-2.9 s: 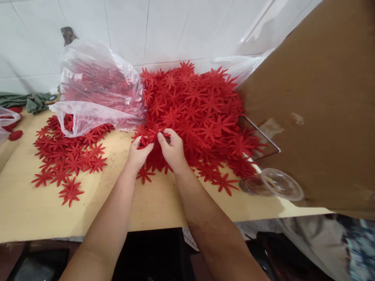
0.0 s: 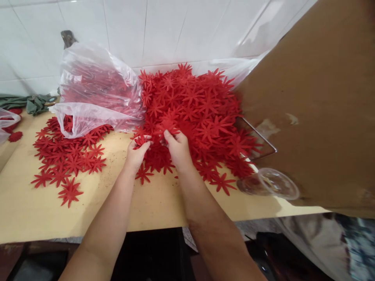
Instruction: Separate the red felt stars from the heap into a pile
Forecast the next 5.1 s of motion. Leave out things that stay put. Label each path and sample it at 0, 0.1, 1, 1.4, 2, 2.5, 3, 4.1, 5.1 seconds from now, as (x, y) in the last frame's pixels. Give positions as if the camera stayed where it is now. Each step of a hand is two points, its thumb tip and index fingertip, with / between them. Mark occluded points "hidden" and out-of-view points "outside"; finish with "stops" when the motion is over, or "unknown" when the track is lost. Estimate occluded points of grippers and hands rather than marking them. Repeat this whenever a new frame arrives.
left hand: (151, 142)/(149, 138) (151, 142)/(150, 137) (154, 140)/(151, 137) (158, 143)/(154, 139) (155, 142)/(151, 138) (159, 144)/(154, 140) (132, 132)/(147, 132) (150, 140)/(148, 140) (151, 143)/(150, 138)
right hand: (164, 129)/(164, 134) (160, 131)/(163, 133) (165, 129)/(167, 141) (164, 131)/(165, 130) (169, 128)/(170, 127) (175, 134)/(180, 121) (139, 152)/(139, 138) (153, 138)/(155, 138) (158, 133)/(155, 139)

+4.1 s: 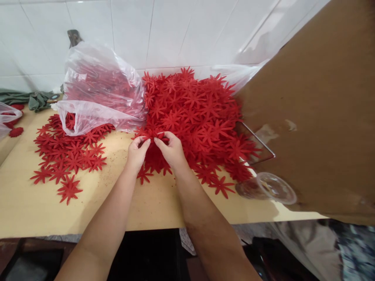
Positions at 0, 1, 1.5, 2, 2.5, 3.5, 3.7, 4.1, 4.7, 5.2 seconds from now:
right hand: (154, 138)/(157, 138) (159, 133)/(156, 140) (166, 131)/(164, 141) (164, 132)/(161, 137) (168, 130)/(162, 135) (170, 131)/(165, 135) (165, 133)/(164, 136) (171, 129)/(167, 136) (167, 132)/(166, 133) (165, 132)/(164, 134)

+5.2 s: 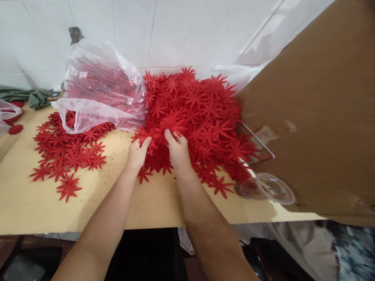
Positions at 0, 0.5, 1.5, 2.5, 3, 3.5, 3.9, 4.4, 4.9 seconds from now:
left hand: (150, 137)/(150, 146) (155, 140)/(153, 144) (149, 140)/(149, 137) (152, 139)/(151, 131) (148, 137)/(149, 137) (148, 137)/(146, 146) (153, 140)/(150, 134) (144, 135)/(143, 143) (148, 139)/(147, 137)
right hand: (166, 131)/(165, 133) (168, 130)/(166, 140) (173, 128)/(166, 138) (158, 135)/(157, 133) (158, 134)/(156, 147) (160, 134)/(158, 131) (155, 137)/(155, 137) (151, 138)/(153, 135) (153, 140)/(152, 139)

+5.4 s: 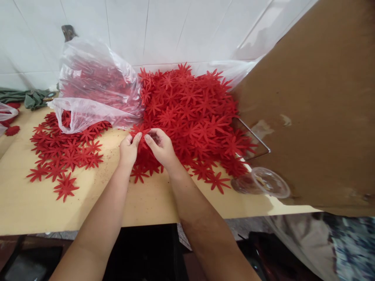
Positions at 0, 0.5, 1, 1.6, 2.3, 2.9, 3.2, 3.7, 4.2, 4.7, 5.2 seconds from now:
left hand: (141, 133)/(135, 144) (147, 137)/(146, 138) (146, 136)/(147, 136) (142, 137)/(141, 144) (144, 135)/(143, 140) (147, 137)/(145, 135) (142, 134)/(140, 141) (143, 136)/(144, 136) (143, 136)/(142, 134) (142, 135)/(141, 141) (145, 137)/(146, 137)
right hand: (145, 136)/(146, 134) (160, 127)/(155, 138) (147, 135)/(147, 134) (143, 139)/(143, 134) (152, 131)/(153, 138) (150, 132)/(152, 142) (149, 133)/(149, 141) (145, 137)/(145, 134) (142, 139)/(143, 134) (142, 139)/(142, 136) (146, 137)/(146, 133)

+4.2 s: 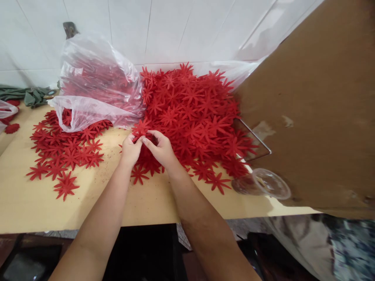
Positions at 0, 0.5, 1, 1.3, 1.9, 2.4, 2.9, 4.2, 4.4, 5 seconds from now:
left hand: (144, 135)/(143, 134) (143, 135)/(142, 140) (146, 137)/(147, 136) (144, 133)/(142, 138) (144, 135)/(143, 136) (133, 133)/(133, 130) (126, 133)/(123, 132) (140, 136)/(139, 133) stops
right hand: (143, 139)/(144, 134) (143, 138)/(144, 135) (147, 136)/(147, 132) (146, 137)/(145, 133) (158, 130)/(160, 132) (173, 128)/(177, 127) (141, 146)/(149, 131) (169, 128)/(171, 130) (164, 130)/(166, 125) (170, 124)/(172, 122)

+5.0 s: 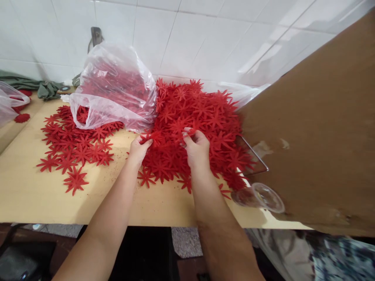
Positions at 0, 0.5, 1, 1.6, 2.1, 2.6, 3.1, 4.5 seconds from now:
large heap of red felt stars: (197, 133) (197, 133) (197, 133) (195, 132) (194, 133) (194, 128) (193, 134) (197, 125)
red felt star: hidden hidden hidden hidden (132, 154) (132, 154) (132, 154) (142, 134)
left hand: (154, 140)/(151, 137) (150, 138)/(145, 136) (143, 139)/(145, 134) (142, 139)/(144, 133) (150, 139)/(150, 134) (148, 138)/(147, 131) (147, 139)/(148, 135) (128, 133)/(133, 131)
right hand: (183, 132)/(184, 130) (172, 137)/(169, 139) (163, 165)/(163, 156) (194, 140)/(194, 148) (147, 173)/(159, 145) (169, 139)/(163, 134) (210, 93)/(224, 86) (139, 150)/(141, 140)

